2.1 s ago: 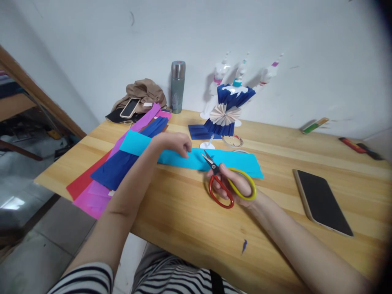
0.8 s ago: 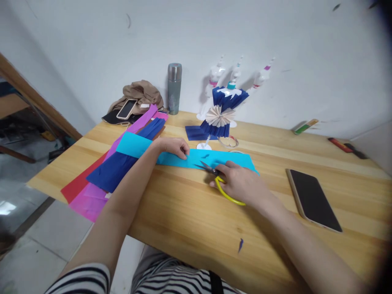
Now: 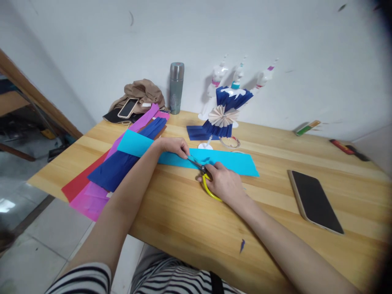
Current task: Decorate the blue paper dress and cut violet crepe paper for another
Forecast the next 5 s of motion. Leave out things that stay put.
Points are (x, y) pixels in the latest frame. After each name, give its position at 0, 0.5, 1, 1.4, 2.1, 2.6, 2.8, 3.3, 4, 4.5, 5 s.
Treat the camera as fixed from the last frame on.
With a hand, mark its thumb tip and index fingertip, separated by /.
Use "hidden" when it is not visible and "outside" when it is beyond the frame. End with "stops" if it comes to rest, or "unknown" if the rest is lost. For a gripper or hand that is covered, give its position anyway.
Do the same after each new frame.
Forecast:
red and yellow handled scissors: (205, 175) (207, 174) (207, 174) (207, 173) (206, 174) (206, 173) (206, 173) (210, 171) (201, 186) (203, 195) (303, 196)
narrow turquoise paper strip: hidden hidden hidden hidden hidden hidden hidden hidden (196, 166) (219, 151) (234, 154)
left hand: (185, 161)/(186, 159) (185, 160)/(185, 159) (184, 159)/(185, 159) (184, 158)/(185, 158) (184, 159)/(185, 158) (184, 161)/(186, 158) (185, 161)/(186, 158) (184, 159)/(185, 158) (207, 165)/(196, 162) (222, 160)/(206, 159) (251, 157)/(235, 154)
right hand: (199, 175)/(205, 172) (200, 176)/(205, 172) (202, 175)/(205, 172) (200, 174)/(204, 171) (199, 175)/(203, 171) (200, 175)/(202, 169) (199, 175)/(202, 170) (204, 173)/(206, 168) (198, 190)/(198, 182) (212, 199)/(201, 192) (274, 199)/(272, 187)

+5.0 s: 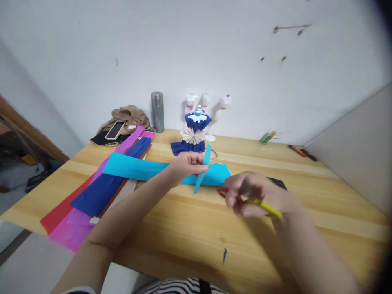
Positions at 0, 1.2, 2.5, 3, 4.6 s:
red and yellow handled scissors: (250, 200) (232, 151) (221, 164) (213, 168) hidden
narrow turquoise paper strip: (203, 169) (213, 167) (200, 159) (198, 156) (197, 161)
left hand: (214, 171)/(205, 169) (217, 175)/(206, 175) (207, 157)/(195, 160) (203, 156)/(195, 161) (202, 159)/(193, 162)
right hand: (231, 205)/(231, 195) (215, 154)/(225, 144) (213, 165)/(205, 160) (206, 166)/(205, 172) unknown

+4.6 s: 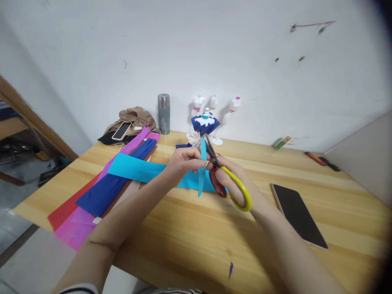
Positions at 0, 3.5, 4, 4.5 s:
red and yellow handled scissors: hidden (220, 170) (197, 210) (189, 206)
narrow turquoise paper strip: (203, 166) (193, 150) (182, 143) (188, 149)
left hand: (209, 164)/(198, 167) (197, 146)/(188, 153) (175, 125)/(168, 137) (182, 133)/(175, 141)

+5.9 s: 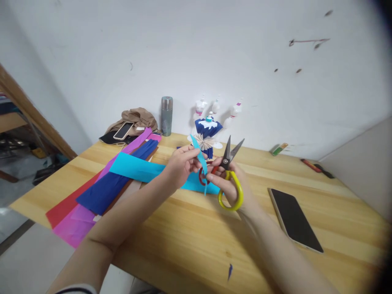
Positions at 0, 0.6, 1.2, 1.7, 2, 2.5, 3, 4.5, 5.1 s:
red and yellow handled scissors: hidden (225, 169) (222, 173) (216, 177) stops
narrow turquoise paper strip: (203, 163) (211, 165) (205, 159) (199, 152) stops
left hand: (203, 148)/(198, 155) (211, 163)/(211, 152) (208, 160)/(204, 151) (205, 157)/(199, 151) (203, 157)/(200, 149) (202, 159)/(200, 149) (201, 159)/(200, 148) (199, 158)/(199, 148) (203, 161)/(203, 150)

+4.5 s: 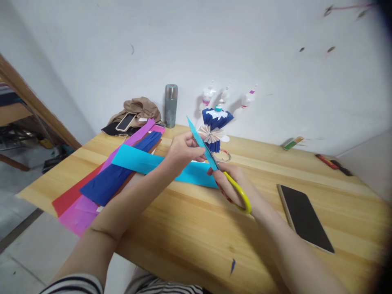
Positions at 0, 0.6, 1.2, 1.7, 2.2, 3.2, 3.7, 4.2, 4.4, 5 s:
red and yellow handled scissors: (224, 174) (225, 175) (224, 175) hidden hidden (198, 201) (192, 201) (187, 193) stops
narrow turquoise paper strip: (204, 147) (206, 148) (208, 150) (208, 150) (207, 150) (188, 152) (199, 159) (215, 165) (220, 163) (211, 163)
left hand: (206, 152)/(205, 140) (209, 155)/(209, 143) (211, 158)/(215, 144) (211, 158)/(214, 144) (210, 156)/(214, 142) (205, 150)/(205, 155) (209, 149)/(219, 146) (210, 166)/(225, 155) (206, 163)/(223, 152) (205, 165)/(213, 156)

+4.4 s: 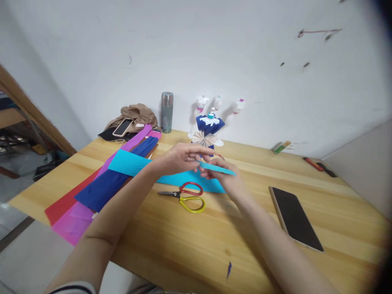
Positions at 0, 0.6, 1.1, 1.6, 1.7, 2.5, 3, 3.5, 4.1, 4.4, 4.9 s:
narrow turquoise paper strip: (214, 167) (206, 167) (208, 164) (211, 138) (211, 135) (206, 139) (210, 130) (209, 130) (209, 133) stops
left hand: (201, 167)/(216, 157) (200, 169)/(207, 160) (206, 168)/(203, 168) (202, 136)/(204, 141) (200, 134)/(200, 140) (194, 137)/(192, 142) (197, 127)/(197, 132) (198, 128)/(200, 131) stops
right hand: (206, 166)/(199, 168) (205, 168)/(210, 170) (210, 167)/(213, 174) (219, 141)/(219, 145) (220, 138)/(221, 144) (216, 139)/(217, 146) (223, 131)/(220, 135) (222, 133)/(218, 136) stops

